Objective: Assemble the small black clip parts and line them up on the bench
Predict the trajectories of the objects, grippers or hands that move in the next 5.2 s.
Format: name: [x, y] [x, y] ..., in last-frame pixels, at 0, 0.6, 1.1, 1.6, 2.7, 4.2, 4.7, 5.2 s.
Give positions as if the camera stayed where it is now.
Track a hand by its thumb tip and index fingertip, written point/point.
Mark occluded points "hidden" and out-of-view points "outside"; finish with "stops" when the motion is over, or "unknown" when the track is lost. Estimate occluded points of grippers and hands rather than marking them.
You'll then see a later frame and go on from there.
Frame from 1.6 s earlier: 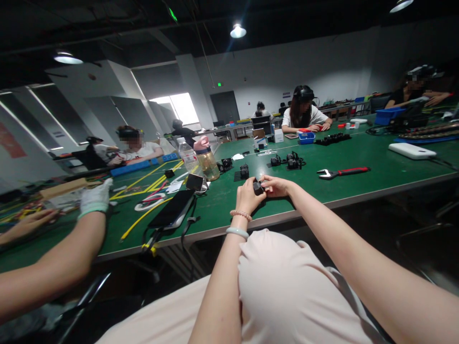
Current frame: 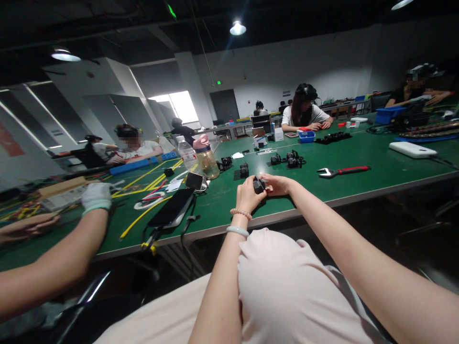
right hand: [264, 179]/[261, 180] [266, 189]/[261, 180] [265, 186]/[261, 181] [264, 184]/[264, 182] stops

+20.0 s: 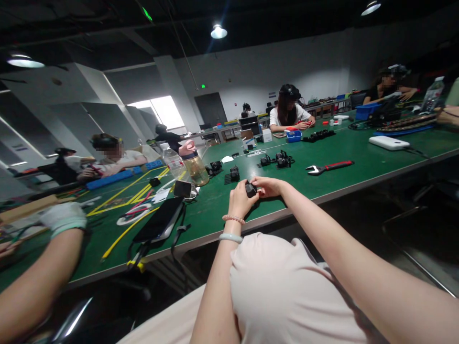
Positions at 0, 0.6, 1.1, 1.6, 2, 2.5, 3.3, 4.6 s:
right hand: [254, 186]/[252, 184] [252, 181]/[254, 183] [252, 177]/[253, 181] [252, 182]/[250, 180] [251, 178]/[254, 183] [251, 177]/[252, 181] [252, 183]/[251, 179] [251, 179]/[253, 184]

